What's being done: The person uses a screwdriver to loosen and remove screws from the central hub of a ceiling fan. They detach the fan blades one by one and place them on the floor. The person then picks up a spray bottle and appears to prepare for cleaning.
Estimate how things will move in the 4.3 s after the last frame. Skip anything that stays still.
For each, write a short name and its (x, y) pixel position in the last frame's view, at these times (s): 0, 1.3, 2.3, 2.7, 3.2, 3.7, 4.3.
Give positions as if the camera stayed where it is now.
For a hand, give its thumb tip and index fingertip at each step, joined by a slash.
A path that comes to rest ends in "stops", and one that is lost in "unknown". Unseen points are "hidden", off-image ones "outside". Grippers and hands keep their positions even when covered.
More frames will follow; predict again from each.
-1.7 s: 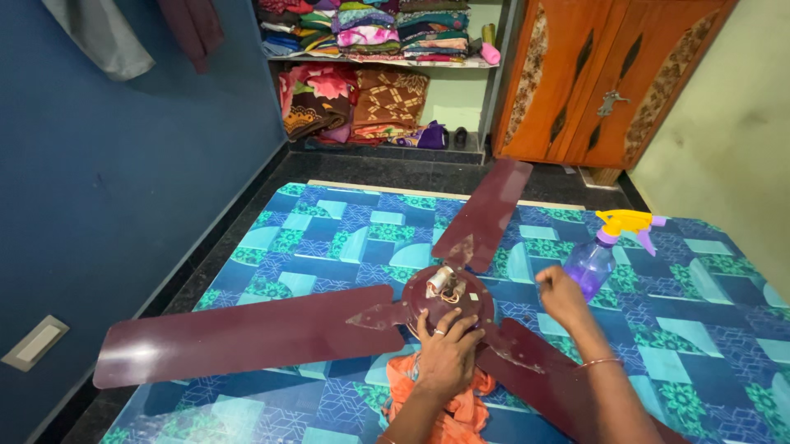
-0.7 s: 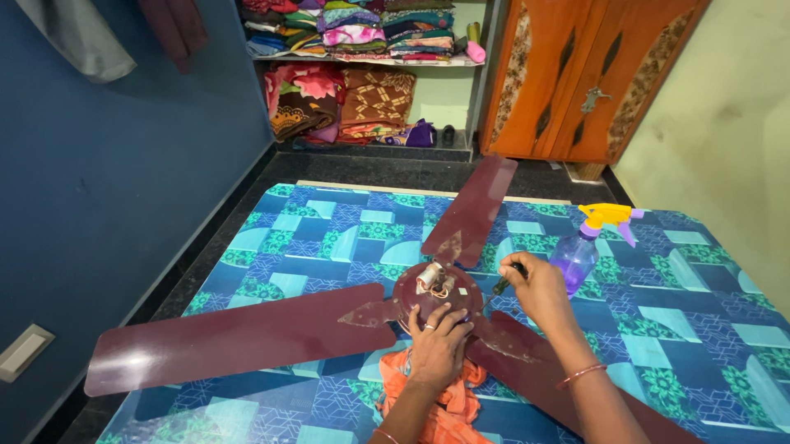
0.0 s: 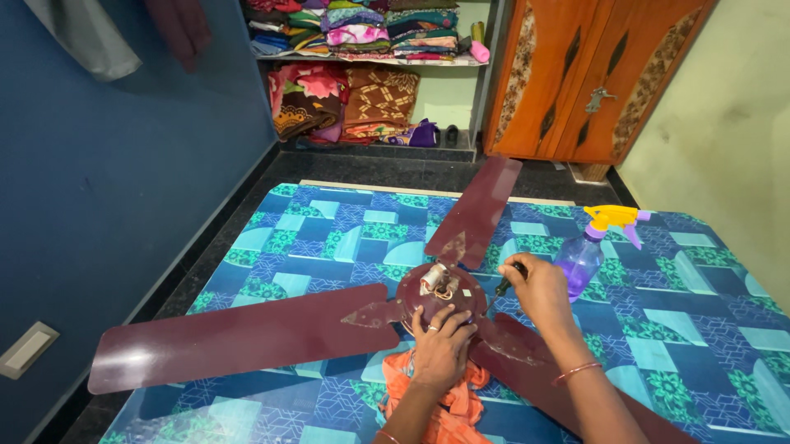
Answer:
right hand: (500, 267)/(507, 264) (490, 272)/(491, 260) (498, 271)/(498, 259) (501, 270)/(503, 260) (503, 271)/(507, 258) (502, 268)/(499, 258) (508, 265)/(507, 256)

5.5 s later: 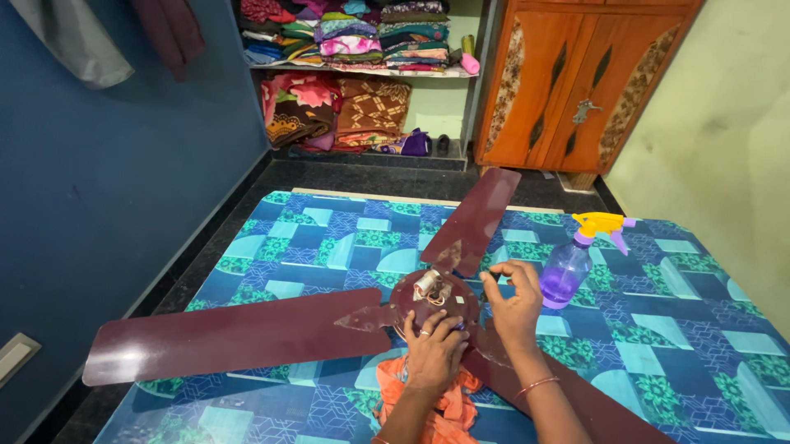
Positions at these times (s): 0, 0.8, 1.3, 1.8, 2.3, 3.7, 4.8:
dark green-handled screwdriver: (486, 290) (489, 288) (493, 289) (493, 291) (487, 288) (574, 335) (574, 335)
left hand: (464, 344)/(465, 337) (465, 344)/(465, 337) (452, 352)/(465, 332) (451, 355)/(465, 333) (453, 351)/(463, 333) (459, 349)/(462, 335) (459, 348)/(459, 329)
right hand: (486, 274)/(494, 269) (493, 272)/(495, 263) (498, 274)/(496, 259) (496, 275)/(494, 260) (495, 274)/(488, 260) (483, 305)/(482, 292) (499, 287)/(494, 275)

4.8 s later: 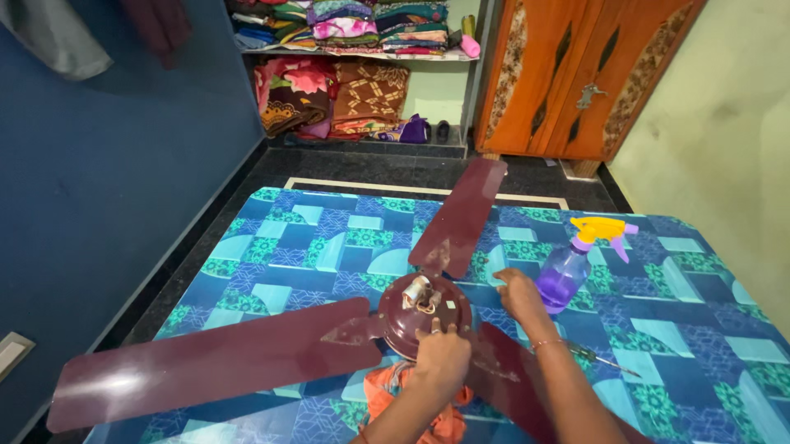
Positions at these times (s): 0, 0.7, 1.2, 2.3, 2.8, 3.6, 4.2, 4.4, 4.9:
dark green-handled screwdriver: (590, 356) (590, 356) (590, 356) (481, 328) (475, 330) (539, 317) (536, 310) (517, 320) (528, 322)
maroon fan blade: (531, 388) (531, 388) (531, 388) (531, 388) (531, 388) (531, 388) (531, 388) (559, 403) (571, 404)
right hand: (501, 288)/(496, 276) (497, 295)/(489, 292) (542, 315)/(537, 310) (473, 334)/(483, 327) (478, 335)/(477, 323) (533, 327)/(534, 318) (526, 321)/(529, 314) (505, 327)/(511, 324) (513, 329)/(516, 326)

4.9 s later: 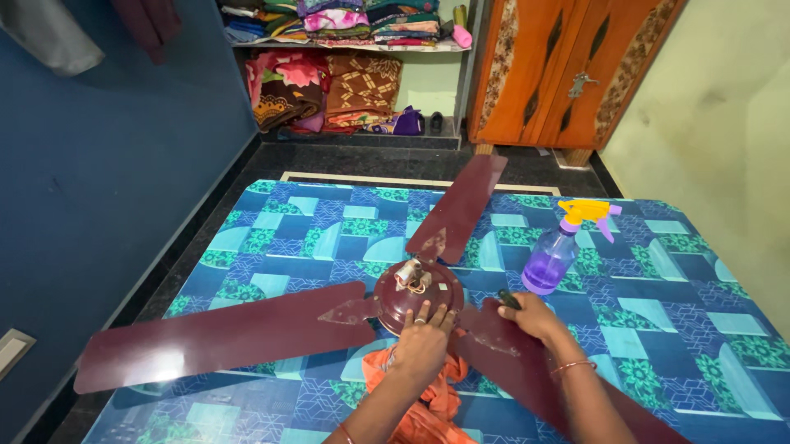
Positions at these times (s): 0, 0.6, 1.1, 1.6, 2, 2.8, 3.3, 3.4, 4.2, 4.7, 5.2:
dark green-handled screwdriver: (511, 301) (580, 309) (563, 311) (516, 298) (442, 322) (394, 275) (368, 270) (367, 271) stops
maroon fan blade: (552, 377) (598, 387) (588, 386) (520, 358) stops
left hand: (439, 341)/(449, 309) (459, 342)/(454, 313) (470, 360)/(473, 332) (428, 316)/(434, 309) (360, 301)/(350, 279) (392, 334)/(365, 300) (392, 332)/(366, 313) stops
right hand: (500, 311)/(503, 308) (566, 319)/(566, 315) (555, 320)/(561, 317) (508, 306)/(507, 298) (445, 331)/(435, 311) (386, 279)/(390, 269) (369, 276)/(371, 254) (366, 278)/(371, 255) (354, 281)/(369, 265) (356, 273)/(378, 261) (354, 271)/(372, 261)

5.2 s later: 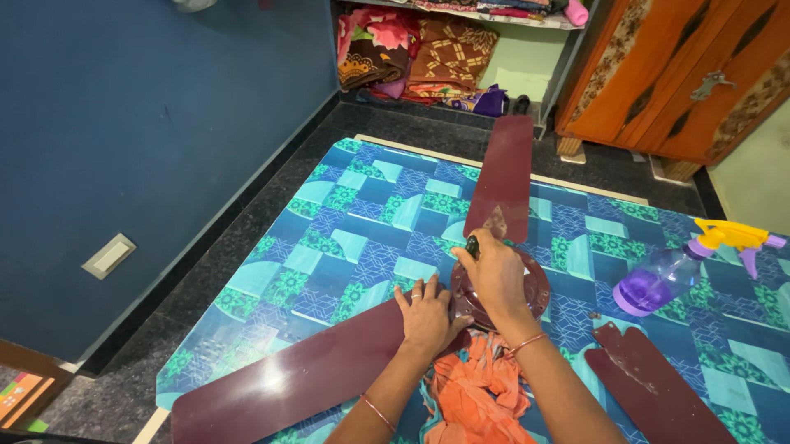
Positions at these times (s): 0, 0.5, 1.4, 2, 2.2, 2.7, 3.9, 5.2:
dark green-handled screwdriver: (472, 249) (471, 249) (456, 255) (454, 255) (460, 255) (469, 253) (475, 253) (467, 253)
right hand: (453, 249)/(473, 243) (453, 249)/(475, 241) (447, 259)/(449, 243) (449, 263)/(456, 252) (451, 260)/(459, 254) (456, 255)/(463, 236) stops

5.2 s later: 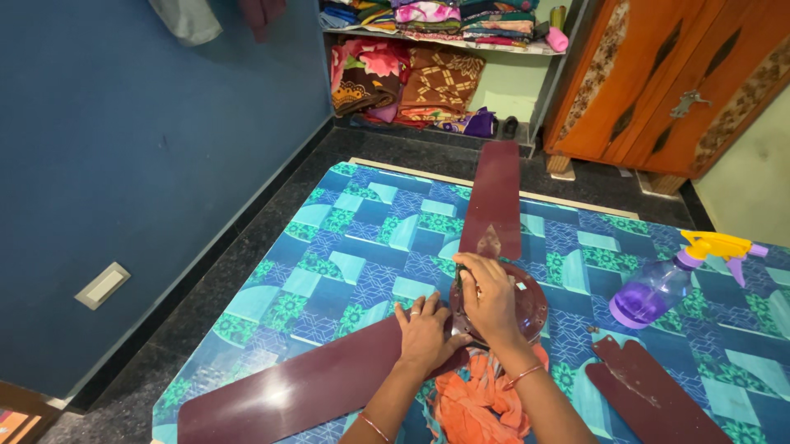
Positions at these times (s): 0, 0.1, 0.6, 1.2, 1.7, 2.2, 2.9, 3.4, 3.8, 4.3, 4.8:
dark green-handled screwdriver: (460, 274) (461, 272) (462, 273) (466, 271) (477, 270) (507, 277) (633, 361) (623, 357) (615, 354) (581, 322) (546, 292)
maroon ceiling fan: (497, 305) (497, 304) (497, 302) (498, 305) (502, 305) (499, 308) (513, 311) (513, 311) (513, 311) (513, 311) (506, 313)
left hand: (469, 342)/(446, 317) (469, 342)/(445, 319) (469, 341)/(446, 317) (467, 340)/(445, 311) (466, 338)/(449, 309) (462, 335)/(451, 301) (557, 407)/(559, 379) (556, 392)/(555, 361) (557, 417)/(557, 362) (555, 406)/(553, 380) (471, 340)/(456, 298)
right hand: (461, 271)/(456, 256) (455, 275)/(458, 260) (459, 273)/(458, 260) (460, 273)/(464, 260) (473, 271)/(474, 257) (513, 275)/(518, 261) (622, 368)/(637, 346) (608, 372)/(632, 354) (606, 358)/(624, 356) (586, 329)/(580, 315) (531, 292)/(529, 279)

